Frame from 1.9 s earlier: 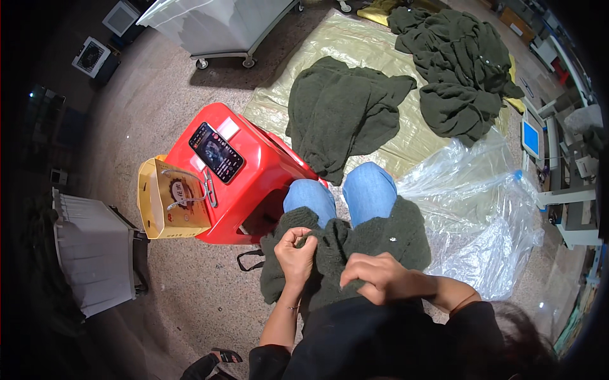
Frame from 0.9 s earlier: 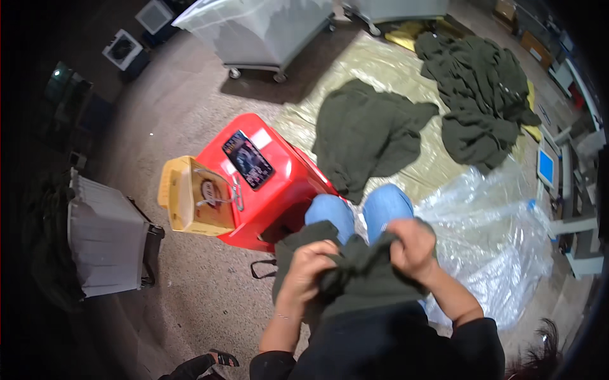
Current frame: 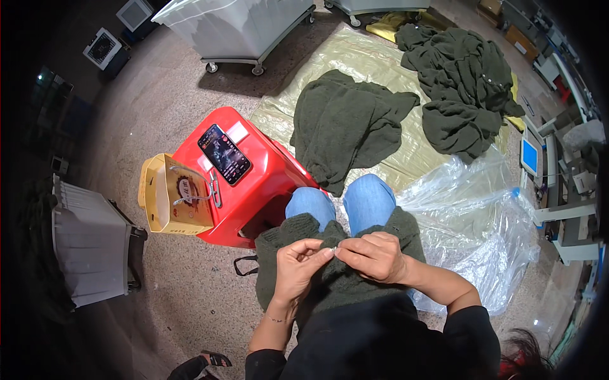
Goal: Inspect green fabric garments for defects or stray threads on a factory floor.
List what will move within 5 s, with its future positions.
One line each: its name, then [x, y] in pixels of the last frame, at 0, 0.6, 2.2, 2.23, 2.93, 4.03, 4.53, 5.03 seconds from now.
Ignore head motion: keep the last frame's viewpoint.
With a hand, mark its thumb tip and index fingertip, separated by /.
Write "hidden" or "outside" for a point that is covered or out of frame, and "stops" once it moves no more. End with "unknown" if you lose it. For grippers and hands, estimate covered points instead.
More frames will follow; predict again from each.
dark green knitted cardigan: [340, 269] [338, 271] [336, 265] [336, 265] [337, 264] [329, 263] [346, 258] [336, 267]
left hand: [329, 251]/[327, 247] [324, 263]/[317, 256] [310, 242]/[313, 235] [313, 242]/[314, 233] [314, 241]/[314, 231] [311, 236]/[313, 225] [288, 240]/[294, 238] [313, 242]/[316, 237]
right hand: [348, 255]/[342, 251] [342, 262]/[339, 252] [320, 226]/[325, 230] [320, 227]/[325, 230] [318, 230]/[324, 230] [324, 246]/[327, 238] [407, 218]/[390, 206] [347, 262]/[342, 253]

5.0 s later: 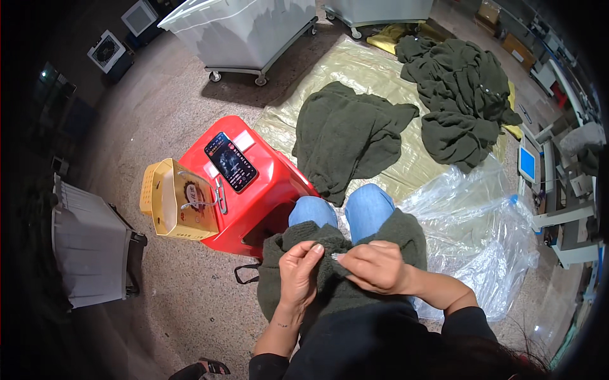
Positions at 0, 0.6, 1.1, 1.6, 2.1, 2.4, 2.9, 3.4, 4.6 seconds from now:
left hand: [318, 248]/[321, 243] [324, 258]/[320, 253] [322, 260]/[319, 255] [305, 255]/[304, 253] [322, 261]/[319, 253] [320, 257]/[318, 250] [306, 247]/[309, 242] [322, 257]/[319, 248] [314, 258]/[312, 249]
right hand: [351, 267]/[346, 257] [348, 257]/[332, 247] [336, 265]/[343, 259] [330, 248]/[328, 235] [324, 246]/[328, 244] [323, 239]/[329, 241] [325, 248]/[329, 248] [325, 244]/[327, 245] [319, 237]/[323, 238]

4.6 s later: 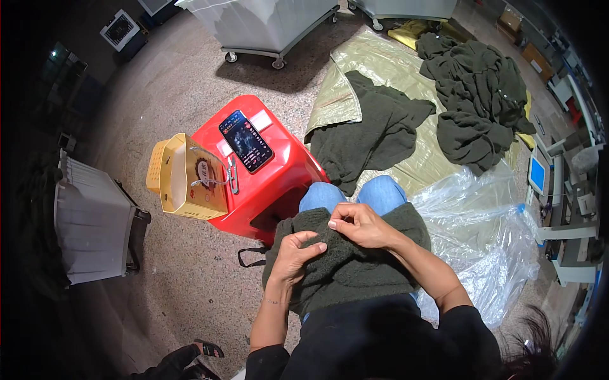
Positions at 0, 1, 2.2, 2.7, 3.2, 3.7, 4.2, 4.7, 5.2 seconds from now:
dark green knitted cardigan: [346, 258] [348, 258] [350, 255] [341, 270] [343, 264] stops
left hand: [324, 246]/[323, 238] [333, 245]/[332, 234] [305, 237]/[310, 231] [322, 239]/[327, 237] [330, 242]/[327, 234] [324, 247]/[323, 244] [325, 245]/[325, 243] [333, 246]/[333, 239] [332, 245]/[328, 240]
right hand: [331, 225]/[335, 227] [332, 227]/[336, 228] [406, 218]/[401, 213] [340, 258]/[339, 252] [343, 247]/[341, 240] [341, 251]/[349, 249] [336, 252]/[343, 253] [345, 239]/[344, 230] [345, 242]/[341, 234]

